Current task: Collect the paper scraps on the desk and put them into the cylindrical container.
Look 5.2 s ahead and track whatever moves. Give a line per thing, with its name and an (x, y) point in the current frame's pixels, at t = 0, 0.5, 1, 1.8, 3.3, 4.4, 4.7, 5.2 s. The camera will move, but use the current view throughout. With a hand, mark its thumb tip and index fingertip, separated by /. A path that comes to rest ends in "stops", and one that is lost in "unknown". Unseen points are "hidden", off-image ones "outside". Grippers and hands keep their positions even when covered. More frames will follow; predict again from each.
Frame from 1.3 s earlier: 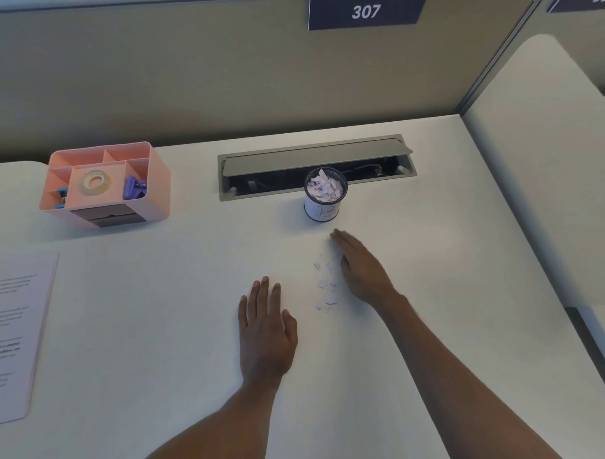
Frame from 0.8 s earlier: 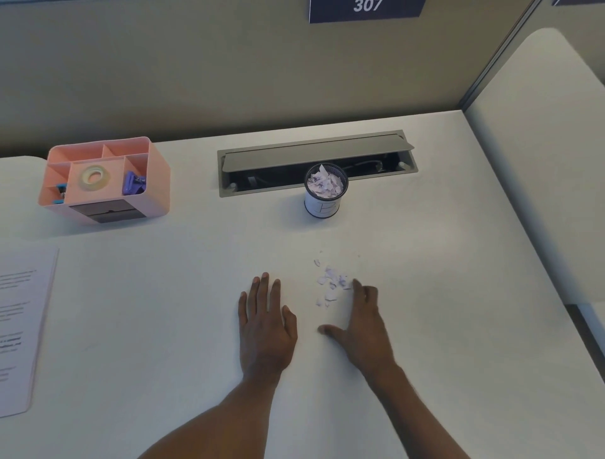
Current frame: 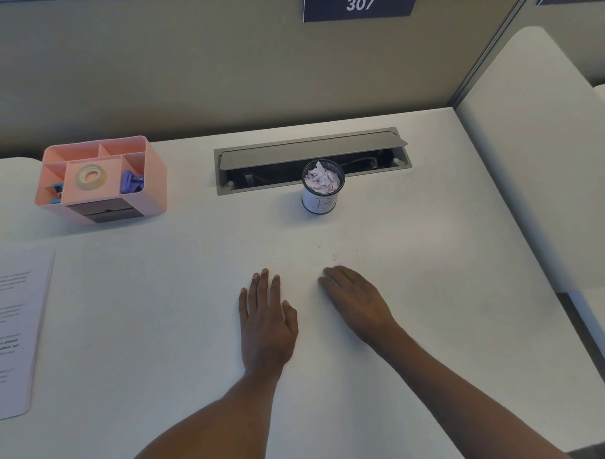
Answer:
bunch of white paper scraps: (339, 274) (344, 272) (327, 177) (317, 177) hidden hidden hidden hidden
bunch of tiny paper scraps: hidden hidden (340, 278) (340, 278) (334, 262) (342, 266) stops
right hand: (341, 297)/(327, 283) (349, 283)/(342, 287) (332, 175)/(327, 172) (329, 185)/(323, 176) (348, 259)/(335, 248) (332, 304)/(330, 270) (324, 320)/(314, 288) (345, 271)/(345, 249)

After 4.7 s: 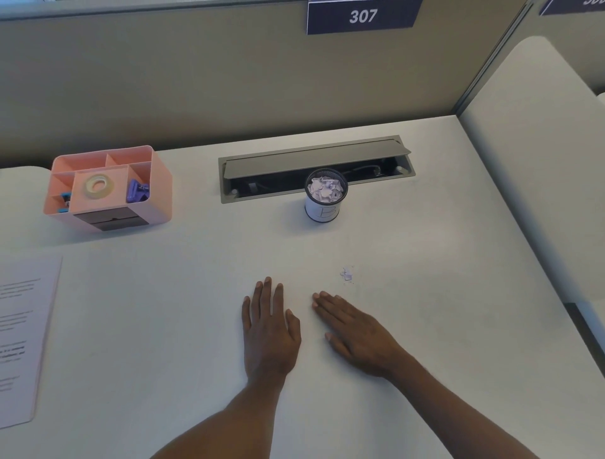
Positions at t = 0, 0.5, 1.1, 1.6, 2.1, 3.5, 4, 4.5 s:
bunch of tiny paper scraps: (346, 275) (348, 275) (351, 274) (333, 181) (327, 175) hidden hidden hidden
right hand: (327, 329)/(317, 297) (349, 280)/(348, 257) (358, 274)/(352, 272) (337, 181)/(333, 177) (339, 170)/(330, 169) (358, 289)/(360, 269) (344, 289)/(335, 281) (334, 180)/(329, 177)

